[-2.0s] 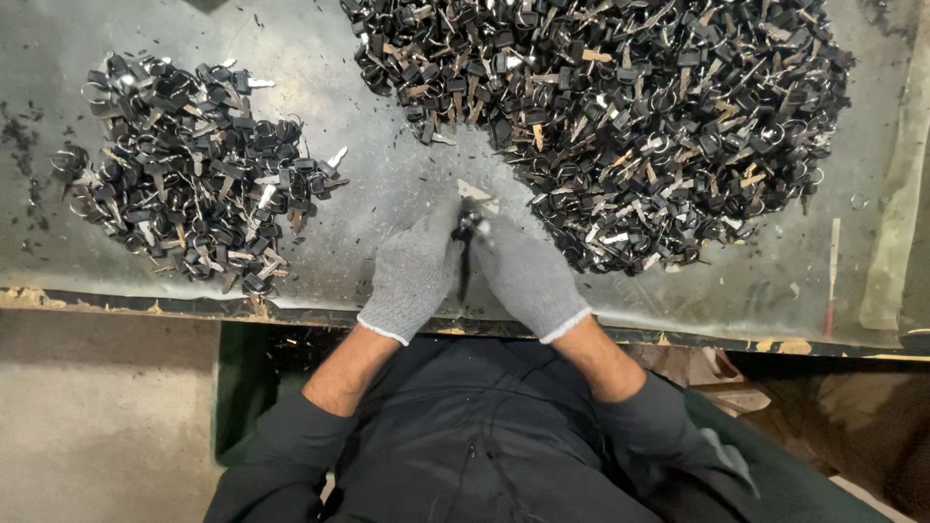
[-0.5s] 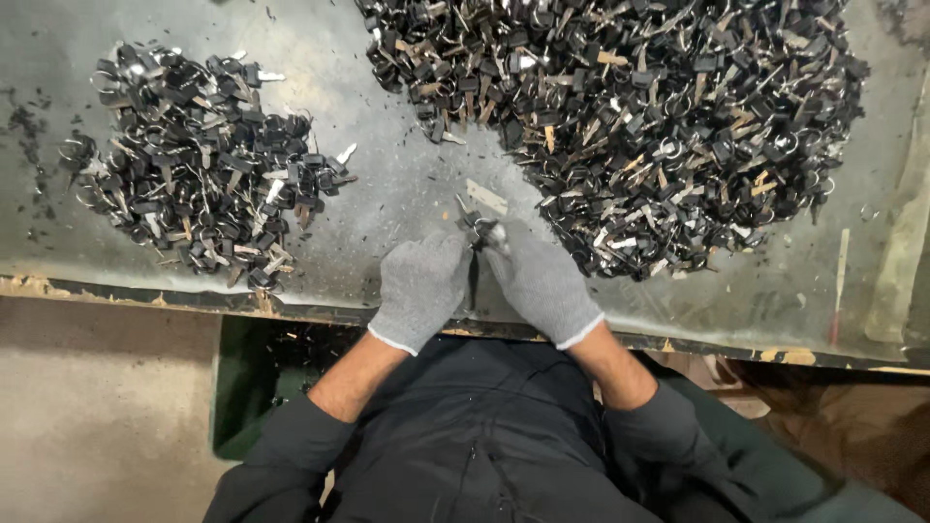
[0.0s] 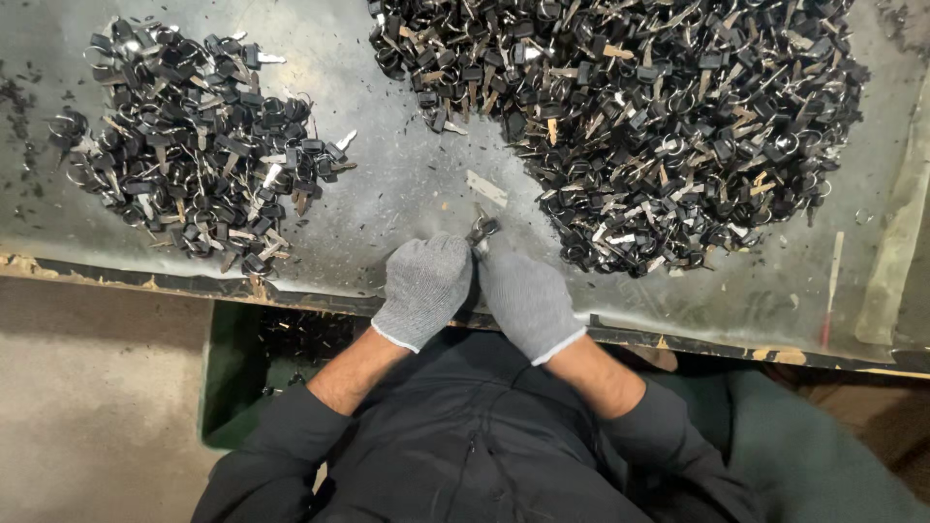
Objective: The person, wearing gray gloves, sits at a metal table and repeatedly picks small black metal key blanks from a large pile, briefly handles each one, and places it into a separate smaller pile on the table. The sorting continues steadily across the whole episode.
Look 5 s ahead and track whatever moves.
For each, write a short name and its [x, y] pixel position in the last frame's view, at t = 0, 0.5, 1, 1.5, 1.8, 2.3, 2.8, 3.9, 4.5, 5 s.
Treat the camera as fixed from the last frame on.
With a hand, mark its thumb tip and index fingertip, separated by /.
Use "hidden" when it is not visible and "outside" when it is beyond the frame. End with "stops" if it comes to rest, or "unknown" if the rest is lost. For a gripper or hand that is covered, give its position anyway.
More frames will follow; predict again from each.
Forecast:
small trimming knife with wrapped handle: [481, 250] [465, 282] [483, 235] [485, 233] [485, 236] [473, 241] [481, 253] [492, 240] [491, 255] [482, 238]
black-headed keys on a ring: [482, 230] [482, 220] [470, 217] [478, 221] [481, 217] [470, 207] [474, 235] [342, 178] stops
black-headed keys on a ring: [437, 121] [437, 121] [437, 121] [437, 121] [437, 121] [437, 121] [437, 121] [437, 113] [479, 229] [470, 217]
left hand: [465, 254]/[460, 256] [482, 233]/[483, 210] [461, 241]/[460, 224] [460, 243]/[466, 230] [463, 244]/[465, 227] [452, 244]/[471, 216] [459, 250]/[450, 245] [458, 163]/[458, 123] [467, 238]/[463, 209] [460, 239]/[467, 221]
right hand: [491, 260]/[506, 256] [462, 300]/[480, 276] [474, 254]/[488, 242] [489, 247]/[507, 240] [488, 244]/[510, 225] [473, 260]/[491, 250] [490, 270]/[500, 259] [486, 253]/[499, 228] [486, 266]/[512, 224] [484, 256]/[502, 248]

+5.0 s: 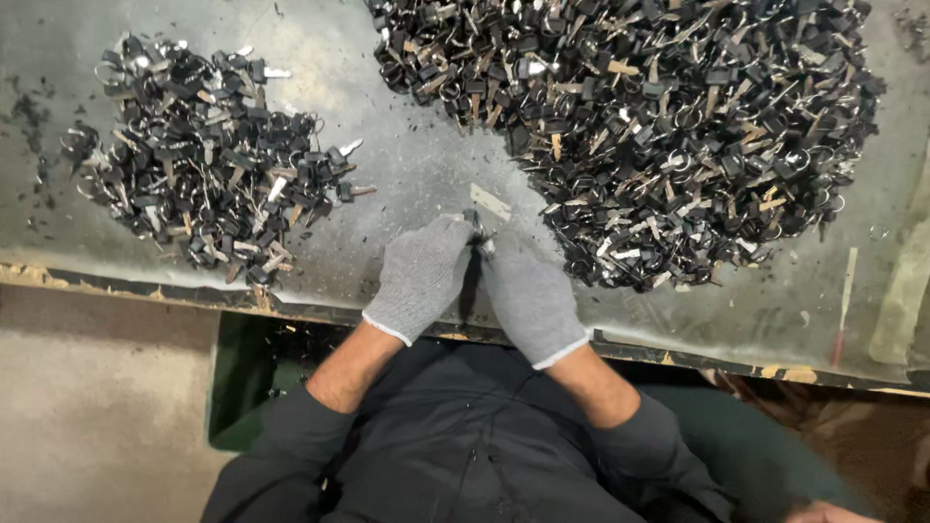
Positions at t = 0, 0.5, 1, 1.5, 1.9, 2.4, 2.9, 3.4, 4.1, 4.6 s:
small trimming knife with wrapped handle: [487, 248] [488, 244] [495, 235] [501, 231] [492, 266] [488, 253] [468, 287] [493, 247] [493, 239] [503, 243]
black-headed keys on a ring: [475, 228] [489, 225] [488, 221] [479, 232] [487, 238] [488, 237] [489, 251] [474, 226] [477, 225] [490, 228]
left hand: [465, 250]/[472, 232] [463, 250]/[467, 237] [463, 252]/[467, 214] [460, 255]/[461, 219] [465, 263]/[457, 260] [470, 264]/[462, 264] [493, 246]/[522, 210] [465, 250]/[472, 228] [465, 244]/[471, 227] [462, 257]/[466, 232]
right hand: [489, 267]/[507, 259] [493, 255]/[513, 251] [490, 255]/[505, 245] [486, 247]/[502, 231] [496, 274]/[509, 253] [485, 267]/[509, 256] [465, 303]/[483, 280] [483, 264]/[504, 241] [507, 256]/[515, 239] [498, 261]/[511, 235]

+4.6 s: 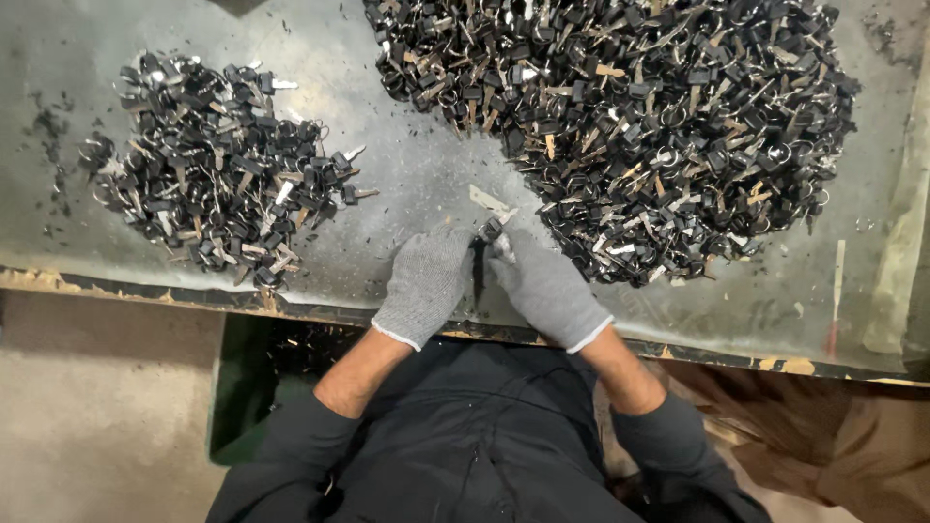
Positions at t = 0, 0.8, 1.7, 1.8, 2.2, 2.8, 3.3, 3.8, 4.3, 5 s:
small trimming knife with wrapped handle: [501, 245] [494, 242] [475, 251] [486, 244] [485, 268] [496, 250] [490, 263] [501, 266] [504, 300] [494, 260]
black-headed keys on a ring: [488, 231] [489, 228] [481, 230] [479, 229] [467, 241] [481, 243] [355, 202] [330, 131] stops
black-headed keys on a ring: hidden hidden hidden hidden hidden hidden hidden [444, 204] [472, 299] [485, 242]
left hand: [462, 260]/[465, 235] [463, 260]/[470, 240] [455, 263]/[472, 237] [457, 261]/[458, 222] [459, 264]/[448, 262] [461, 272]/[457, 265] [373, 216]/[364, 203] [429, 227]/[444, 194] [477, 314]/[473, 308] [465, 264]/[468, 249]
right hand: [497, 262]/[509, 237] [484, 269]/[502, 254] [485, 269]/[495, 255] [470, 265]/[483, 253] [494, 287]/[507, 268] [479, 273]/[490, 263] [491, 275]/[505, 262] [492, 286]/[510, 257] [482, 330]/[484, 297] [475, 276]/[490, 253]

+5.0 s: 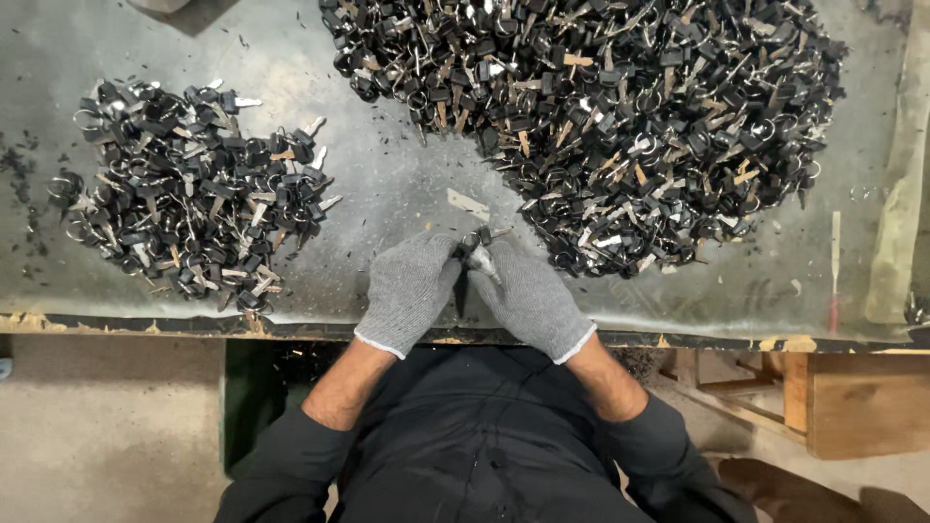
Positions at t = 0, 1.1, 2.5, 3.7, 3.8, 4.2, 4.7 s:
small trimming knife with wrapped handle: [482, 261] [496, 255] [467, 257] [515, 250] [512, 257] [533, 238] [499, 250]
left hand: [455, 266]/[456, 251] [457, 260]/[454, 232] [447, 271]/[460, 241] [456, 265]/[448, 264] [452, 268]/[449, 260] [458, 271]/[454, 255] [474, 290]/[457, 279]
right hand: [465, 279]/[478, 255] [489, 267]/[496, 234] [484, 270]/[490, 259] [489, 266]/[517, 222] [481, 259]/[496, 239] [496, 246]/[523, 217] [490, 270]/[503, 243]

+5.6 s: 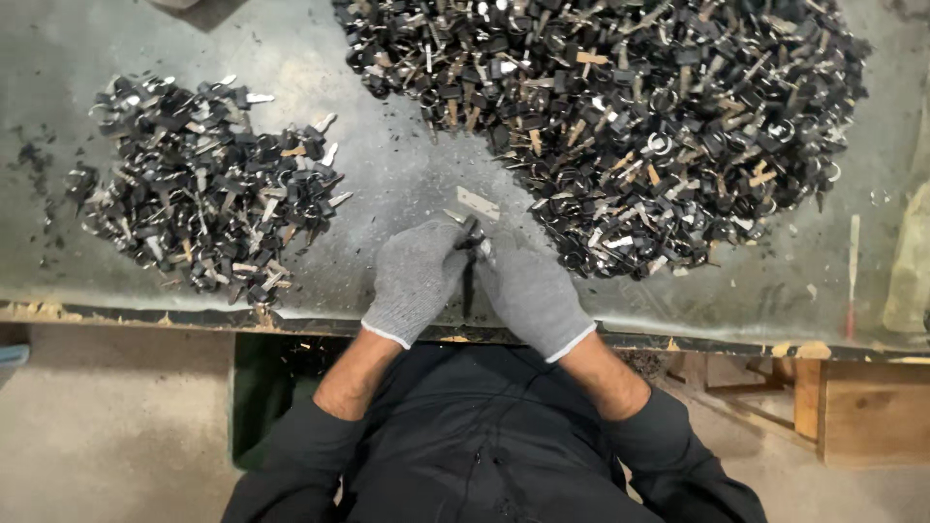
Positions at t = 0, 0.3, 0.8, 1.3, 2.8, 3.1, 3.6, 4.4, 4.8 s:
small trimming knife with wrapped handle: [484, 248] [499, 252] [495, 250] [483, 254] [496, 250] [493, 271] [522, 271] [494, 243] [495, 262]
black-headed keys on a ring: [469, 232] [470, 232] [485, 233] [486, 226] hidden [334, 196] stops
black-headed keys on a ring: hidden hidden hidden hidden [352, 61] [476, 259] [479, 278] [473, 242] [474, 246]
left hand: [464, 256]/[467, 236] [464, 260]/[465, 245] [464, 263]/[469, 234] [460, 264]/[476, 234] [388, 68]/[361, 65] [464, 260]/[470, 239] [484, 291]/[485, 259] [468, 260]/[465, 241] [465, 262]/[469, 240]
right hand: [479, 269]/[498, 248] [488, 277]/[495, 248] [484, 273]/[499, 234] [497, 267]/[508, 263] [490, 268]/[506, 242] [485, 292]/[498, 251] [491, 294]/[498, 271] [492, 268]/[510, 249] [482, 276]/[495, 224]

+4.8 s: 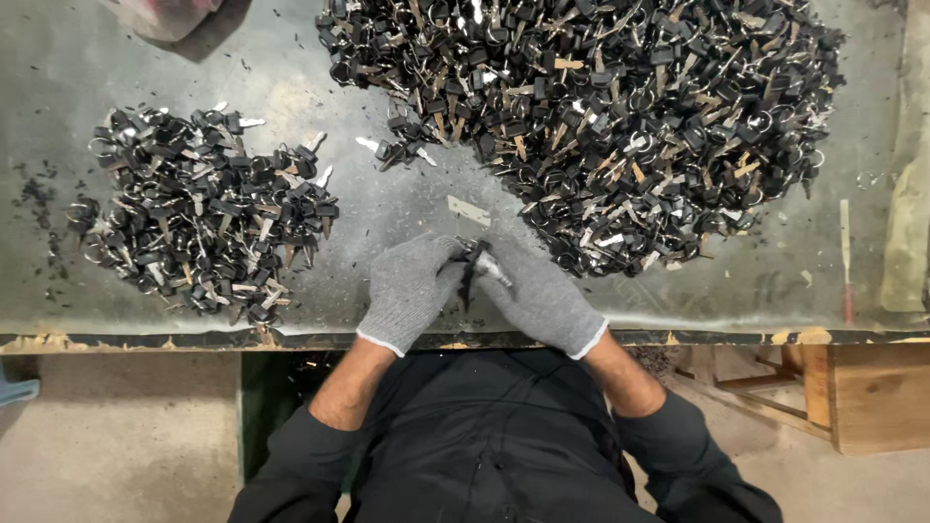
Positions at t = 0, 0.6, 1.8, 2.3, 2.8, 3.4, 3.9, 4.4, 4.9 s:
small trimming knife with wrapped handle: [491, 267] [477, 261] [482, 257] [490, 259] [473, 263] [478, 276] [484, 259] stops
black-headed keys on a ring: [469, 253] [473, 251] [479, 245] [480, 238] [467, 232] [471, 262] [471, 249] [476, 250] [470, 239]
left hand: [462, 269]/[464, 248] [457, 270]/[460, 257] [460, 273]/[465, 253] [463, 270]/[463, 254] [453, 272]/[468, 244] [455, 275]/[446, 273] stops
right hand: [479, 282]/[489, 230] [490, 273]/[503, 264] [499, 264]/[512, 257] [482, 276]/[499, 239] [491, 273]/[494, 263] [498, 286]/[497, 254] [481, 279]/[500, 266] [495, 269]/[512, 237] [482, 275]/[493, 240]

